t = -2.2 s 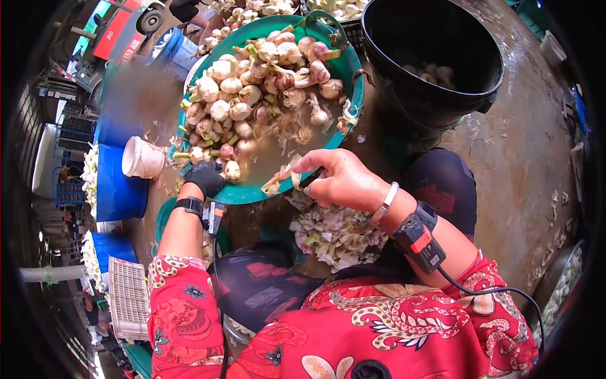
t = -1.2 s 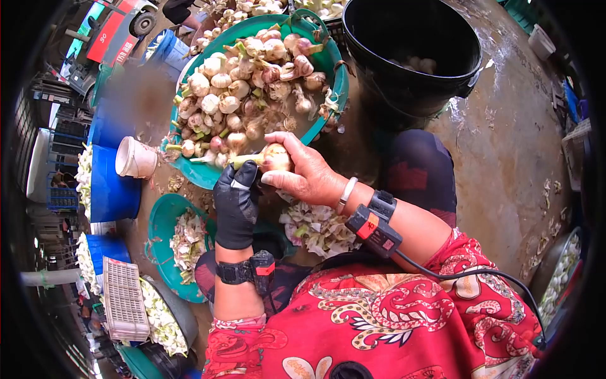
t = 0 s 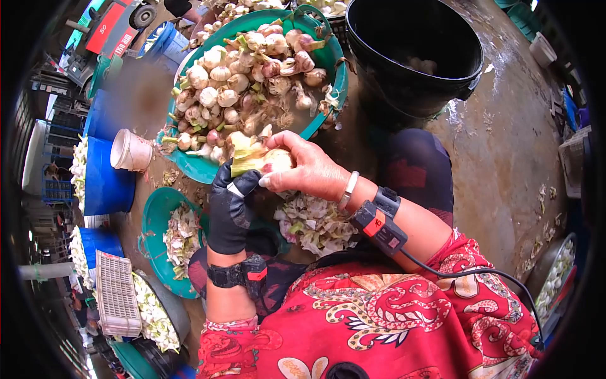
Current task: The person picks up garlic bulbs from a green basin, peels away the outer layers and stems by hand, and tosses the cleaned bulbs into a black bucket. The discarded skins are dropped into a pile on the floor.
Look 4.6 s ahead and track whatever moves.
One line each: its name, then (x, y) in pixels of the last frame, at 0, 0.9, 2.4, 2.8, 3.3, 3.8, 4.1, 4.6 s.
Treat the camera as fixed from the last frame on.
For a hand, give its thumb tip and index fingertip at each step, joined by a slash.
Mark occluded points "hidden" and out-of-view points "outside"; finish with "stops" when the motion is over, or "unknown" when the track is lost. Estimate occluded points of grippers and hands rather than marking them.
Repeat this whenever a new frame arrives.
garlic bulb: (276, 163) (230, 154) hidden hidden hidden hidden hidden hidden
garlic bulb: hidden hidden (239, 145) (261, 149) (275, 144) (275, 154) (280, 157) (280, 175)
left hand: (250, 174)/(252, 156) (201, 157)/(218, 139) (230, 155)/(226, 133) (241, 165)/(242, 145) (243, 158)/(247, 147) (249, 161)/(249, 148) (259, 164)/(261, 152) (247, 181)/(247, 161)
right hand: (264, 174)/(263, 153) (286, 167)/(287, 144) (295, 184)/(292, 184) (260, 177)/(258, 129) (271, 172)/(275, 123) (282, 140)/(274, 139) (286, 133)/(276, 140) (283, 149)/(265, 164)

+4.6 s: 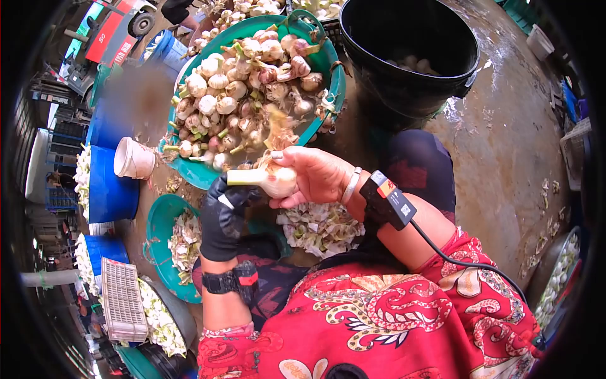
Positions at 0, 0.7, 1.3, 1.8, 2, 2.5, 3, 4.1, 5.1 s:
garlic bulb: (277, 181) (219, 171) (224, 181) (403, 45) hidden hidden hidden hidden hidden
garlic bulb: hidden hidden hidden (251, 138) (256, 143) (268, 141) (261, 152) (273, 180) (282, 161)
left hand: (245, 187)/(245, 168) (184, 183)/(198, 166) (196, 192)/(208, 179) (247, 161)/(250, 143) (253, 157)/(251, 133) (209, 156)/(215, 153) (242, 159)/(251, 161) (252, 169)/(258, 159) (242, 160)/(257, 153)
right hand: (278, 156)/(262, 171) (286, 217)/(276, 197) (234, 177)/(238, 168) (314, 54)/(298, 66) (299, 83)/(296, 88) (262, 155)/(260, 131) (260, 173)/(254, 138) (264, 163)/(263, 183) (275, 174)/(272, 153)

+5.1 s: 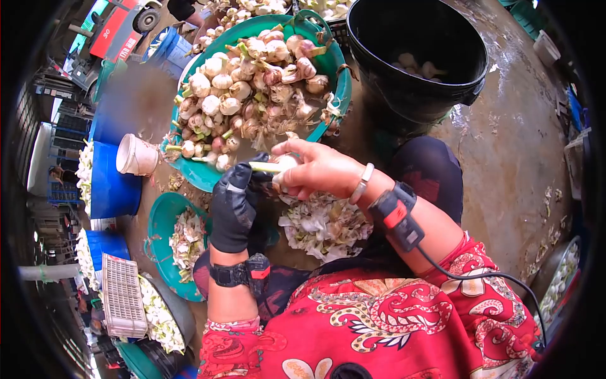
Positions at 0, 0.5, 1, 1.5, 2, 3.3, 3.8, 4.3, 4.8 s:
garlic bulb: hidden hidden (262, 133) (284, 154) (278, 156) (275, 163) (282, 173) (279, 179) (241, 173)
left hand: (245, 166)/(260, 159) (263, 149)/(285, 124) (232, 132)/(236, 120) (251, 174)/(253, 165) (250, 171)/(252, 162) (251, 180)/(256, 167) (245, 178)/(252, 171) (273, 200)/(256, 161) (237, 179)/(236, 159)
right hand: (278, 182)/(275, 159) (327, 86)/(314, 88) (272, 146)/(273, 120) (275, 176)/(271, 140) (271, 174)/(269, 145) (264, 175)/(273, 147) (284, 162)/(278, 168) (283, 188)/(271, 179) (286, 150)/(286, 144)

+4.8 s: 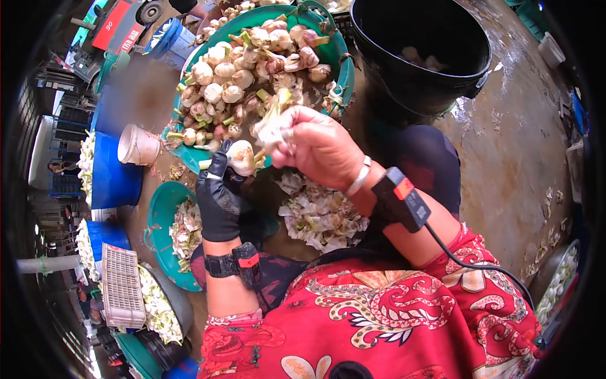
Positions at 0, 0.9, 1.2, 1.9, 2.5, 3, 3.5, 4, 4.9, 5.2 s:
garlic bulb: (241, 157) (273, 150) (269, 152) (277, 167) (224, 157) (392, 31) hidden hidden hidden hidden
garlic bulb: (277, 104) (277, 104) (277, 104) (277, 104) (277, 104) (277, 104) (277, 104) (277, 116) (277, 145) (286, 137)
left hand: (237, 163)/(236, 143) (280, 168)/(274, 161) (258, 163)/(249, 154) (250, 163)/(252, 154) (198, 156)/(213, 145) (235, 127)/(236, 119) (266, 107)/(272, 91) (260, 124)/(266, 111) (252, 147)/(261, 136) (261, 147)/(269, 140)
right hand: (286, 132)/(286, 126) (288, 144)/(289, 146) (290, 133)/(285, 132) (284, 150)/(281, 146) (309, 202)/(311, 200) (395, 36)/(371, 37) (317, 113)/(311, 102) (306, 115)/(305, 109) (265, 176)/(271, 122) (268, 156)/(280, 126)

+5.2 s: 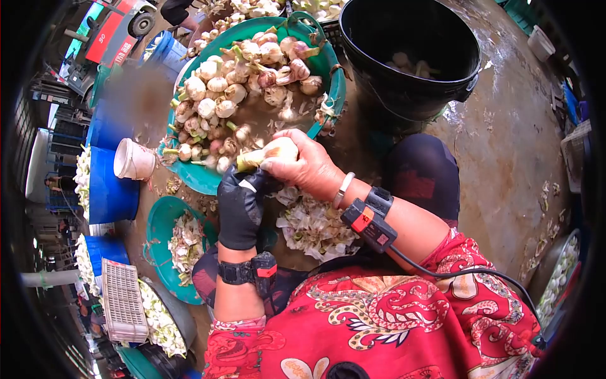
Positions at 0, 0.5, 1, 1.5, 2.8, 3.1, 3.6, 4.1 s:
garlic bulb: (280, 152) (281, 158) (279, 174) (281, 188) (236, 178) (235, 179) (420, 52) hidden
left hand: (256, 164)/(264, 156) (248, 159)/(256, 154) (259, 175)/(260, 168) (258, 202)/(261, 184) (209, 186)/(215, 175) (206, 190)/(218, 175) (228, 138)/(241, 120) (236, 152)/(233, 136)
right hand: (263, 172)/(274, 141) (271, 151)/(275, 144) (276, 143)/(271, 158) (269, 166)/(261, 177) (287, 209)/(287, 202) (269, 205)/(273, 202) (334, 93)/(323, 99) (299, 113)/(295, 114)

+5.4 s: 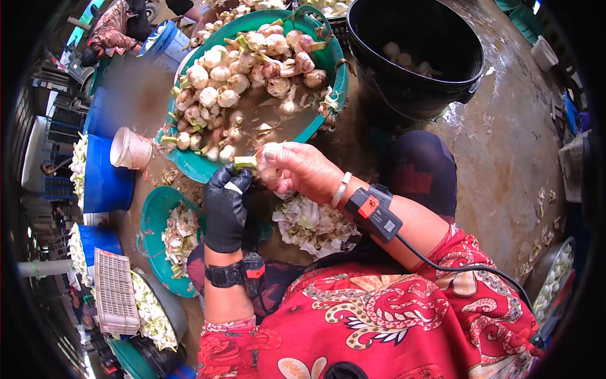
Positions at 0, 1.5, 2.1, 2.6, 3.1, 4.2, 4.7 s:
garlic bulb: (269, 166) (278, 189) (262, 183) (258, 172) (266, 184) (431, 53) hidden
left hand: (242, 170)/(249, 165) (243, 170)/(247, 152) (238, 177)/(243, 165) (237, 171)/(238, 162) (258, 172)/(256, 164) (263, 142)/(260, 117) (253, 131)/(256, 124)
right hand: (269, 150)/(261, 163) (272, 155)/(264, 178) (264, 156)/(261, 151) (271, 170)/(261, 152) (281, 175)/(275, 166) (340, 77)/(329, 84) (281, 132)/(284, 97)

